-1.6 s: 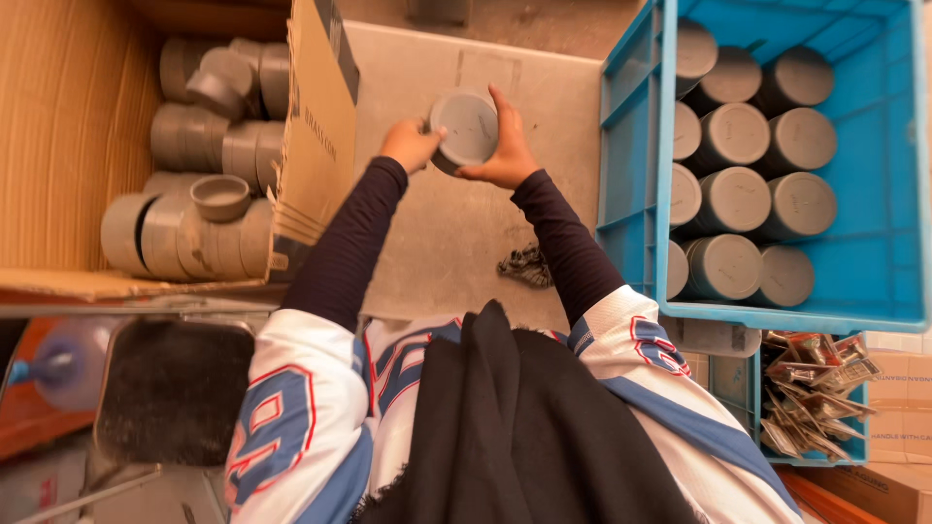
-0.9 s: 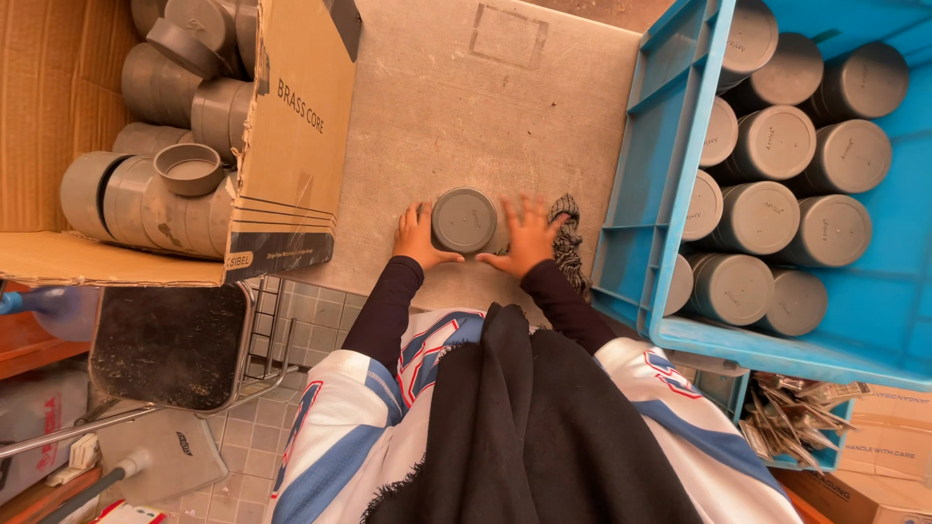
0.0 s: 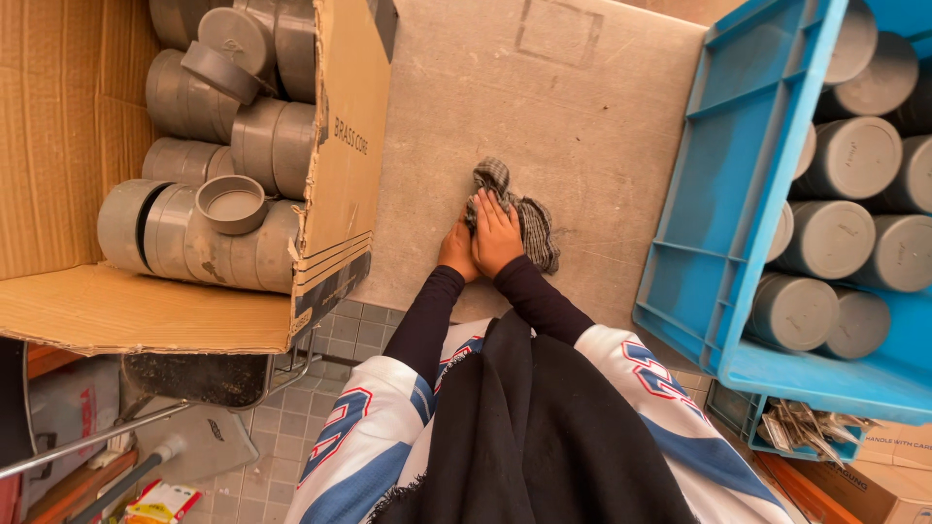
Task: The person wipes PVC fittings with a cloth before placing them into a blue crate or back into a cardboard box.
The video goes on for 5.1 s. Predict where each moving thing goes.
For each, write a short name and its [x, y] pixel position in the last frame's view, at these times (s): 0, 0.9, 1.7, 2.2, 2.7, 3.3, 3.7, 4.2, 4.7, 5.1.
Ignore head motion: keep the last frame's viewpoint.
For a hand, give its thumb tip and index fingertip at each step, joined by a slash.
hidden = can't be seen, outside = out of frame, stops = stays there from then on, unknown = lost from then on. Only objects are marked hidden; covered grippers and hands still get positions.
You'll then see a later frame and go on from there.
grey PVC end cap: [485, 218] [496, 230] [508, 223] [514, 224] [518, 218] [522, 223] [526, 222] [527, 200] [528, 192] [528, 191]
grey striped cloth: [520, 218] [504, 226] [524, 237] [536, 231] [541, 233] [540, 247] [541, 263] [547, 231] [544, 234] [576, 205]
left hand: [500, 255]/[473, 200] [484, 241]/[474, 188] [509, 258]/[476, 190] [503, 264]/[506, 199] [517, 262]/[501, 202] [523, 264]/[517, 199] [505, 259]/[521, 202] [517, 244]/[522, 201] [503, 227]/[531, 163] [522, 237]/[535, 161]
right hand: [474, 226]/[466, 185] [473, 221]/[469, 198] [486, 243]/[475, 216] [525, 222]/[535, 194] [492, 243]/[479, 216] [540, 224]/[559, 197] [490, 259]/[481, 231] [522, 201]/[531, 174] [500, 247]/[489, 226] [632, 187]/[614, 189]

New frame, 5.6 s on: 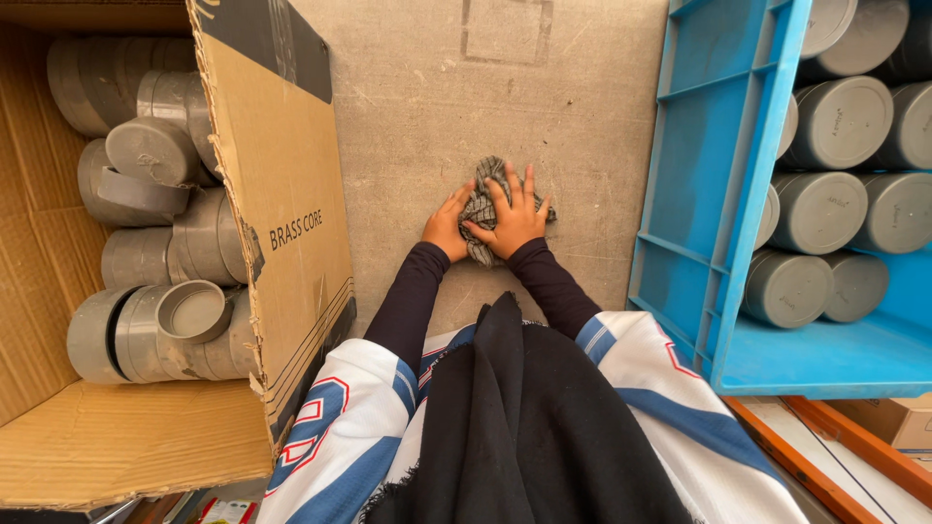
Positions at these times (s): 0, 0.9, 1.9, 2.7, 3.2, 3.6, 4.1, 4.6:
grey PVC end cap: [495, 208] [504, 211] [500, 210] [502, 259] [488, 273] [493, 291] [476, 288] [499, 294]
grey striped cloth: [497, 208] [507, 230] [525, 227] [543, 241] [517, 251] [501, 260] [476, 290] [537, 272]
left hand: [487, 249]/[483, 178] [499, 242]/[484, 181] [512, 244]/[481, 181] [512, 262]/[491, 224] [476, 263]/[471, 233] [489, 288]/[489, 253] [451, 293]/[444, 283] [472, 303]/[495, 298]
right hand: [457, 225]/[484, 176] [450, 238]/[459, 195] [490, 281]/[521, 197] [526, 240]/[536, 214] [518, 279]/[510, 241] [513, 277]/[486, 262] [473, 259]/[471, 237] [534, 272]/[533, 259]

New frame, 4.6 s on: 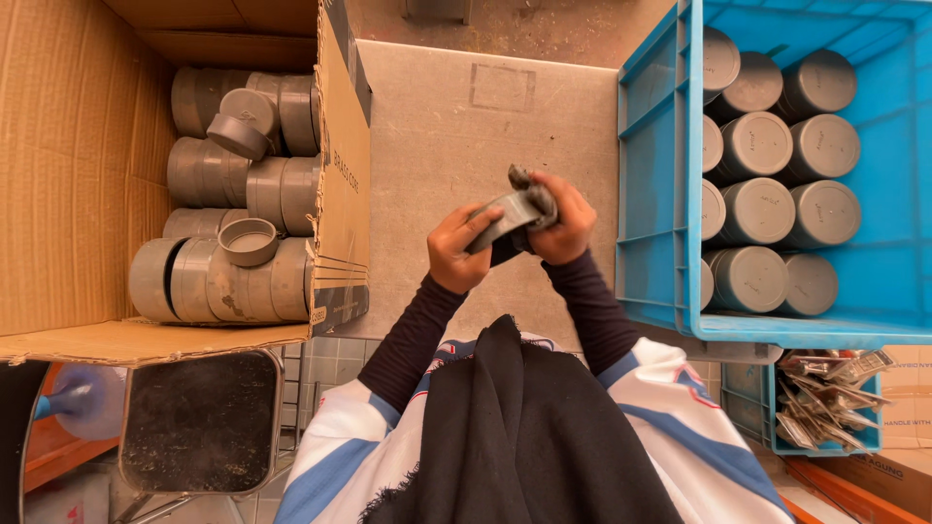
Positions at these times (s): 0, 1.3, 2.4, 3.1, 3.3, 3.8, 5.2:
grey PVC end cap: [507, 223] [493, 192] [473, 216] [479, 231] [480, 225] [491, 239] [484, 239]
grey striped cloth: [536, 201] [481, 255] [512, 212] [500, 190] [486, 215] [488, 228] [494, 221]
left hand: [484, 239]/[504, 219] [478, 201]/[468, 178] [458, 208]/[459, 201] [452, 206]/[466, 200] [452, 208]/[462, 206] [472, 219]/[482, 225] [458, 219]/[465, 221]
right hand: [533, 205]/[533, 186] [488, 211]/[493, 206] [507, 203]/[511, 195] [518, 165]/[546, 152] [466, 248]/[465, 205] [483, 235]/[476, 221] [499, 229]/[504, 231]

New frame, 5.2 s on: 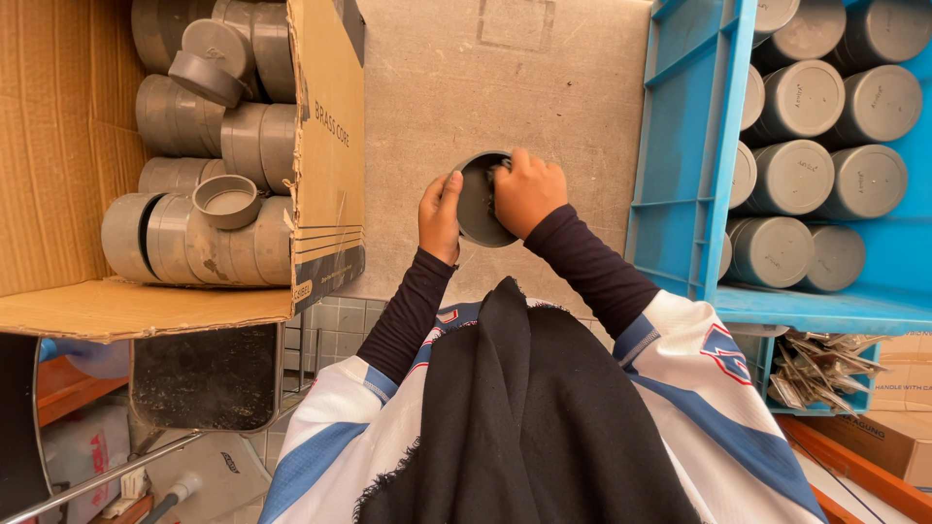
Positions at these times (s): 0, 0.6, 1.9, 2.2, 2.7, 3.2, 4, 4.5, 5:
grey PVC end cap: [486, 199] [501, 195] [490, 193] [498, 184] [485, 203] [484, 190] [484, 200] [488, 180] [520, 213]
grey striped cloth: [498, 179] [506, 239] [471, 202] [552, 182] [515, 166] [531, 182] [506, 162] [525, 214] [559, 223]
left hand: [458, 176]/[467, 178] [473, 159]/[481, 163] [454, 179]/[476, 170] [446, 169]/[470, 172] [448, 173]/[489, 165] [434, 175]/[451, 176] [455, 177]/[471, 179] [450, 169]/[464, 175] [486, 174]/[514, 177]
right hand: [503, 188]/[508, 191] [513, 254]/[500, 239] [451, 228]/[446, 203] [565, 180]/[547, 144] [456, 238]/[442, 202] [524, 144]/[515, 153] [488, 137]/[487, 128] [561, 173]/[521, 163] [575, 166]/[533, 169]

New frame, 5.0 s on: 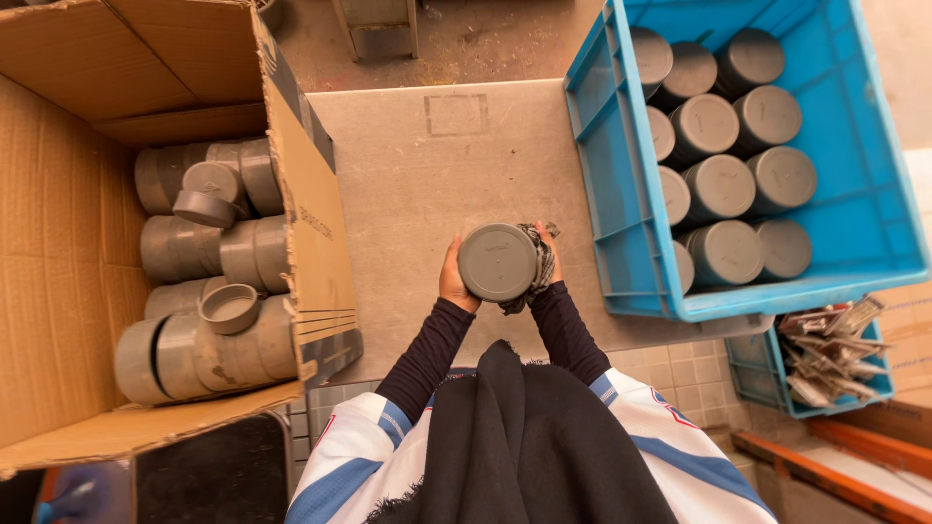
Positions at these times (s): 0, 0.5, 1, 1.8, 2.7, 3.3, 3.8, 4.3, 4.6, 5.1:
grey PVC end cap: [497, 262] [493, 236] [535, 253] [732, 101] [703, 56] [712, 52] [709, 53] [709, 53] [709, 53] hidden
grey striped cloth: [536, 268] [550, 265] [557, 269] [568, 276] [568, 276] [568, 276] [568, 276] [568, 276] hidden hidden
left hand: [460, 235]/[484, 233] [460, 234]/[470, 224] [506, 250]/[520, 238] [764, 154]/[730, 56] [695, 54]/[701, 31] [724, 21]/outside [704, 92]/outside [495, 83]/outside [239, 147]/[126, 77] [171, 201]/[123, 199]
right hand: [536, 215]/[500, 225] [541, 245]/[561, 240] [560, 305]/[600, 225] [728, 141]/[811, 72] [708, 64]/[767, 12] [709, 67]/[771, 8] [746, 43]/[813, 10] [500, 56]/[519, 21] [251, 105]/[256, 65] [173, 178]/[190, 179]

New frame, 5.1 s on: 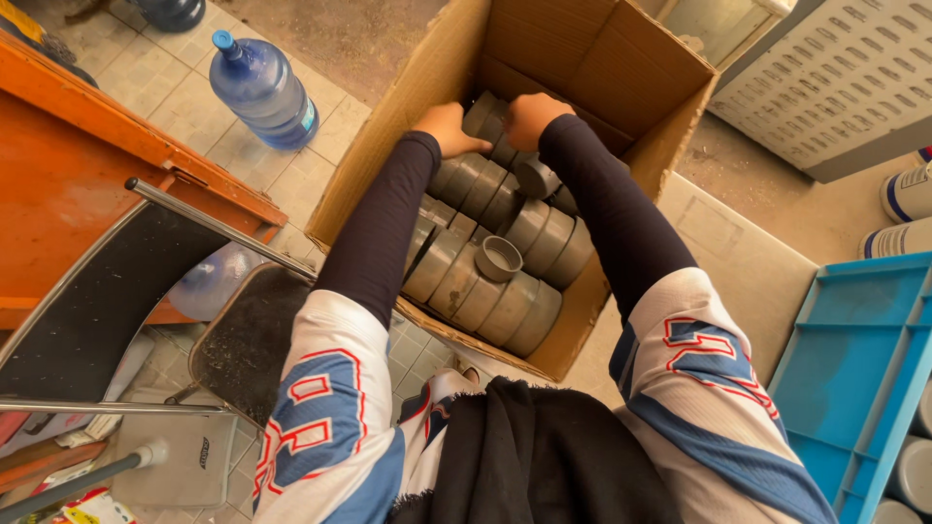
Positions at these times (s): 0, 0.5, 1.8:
shallow grey PVC cap: [536, 178] [544, 172] [521, 166]
left hand: [508, 155]/[468, 125] [571, 204]/[544, 153] [547, 157]/[514, 161]
right hand: [514, 138]/[514, 144] [555, 166]/[537, 170] [531, 195]/[536, 145]

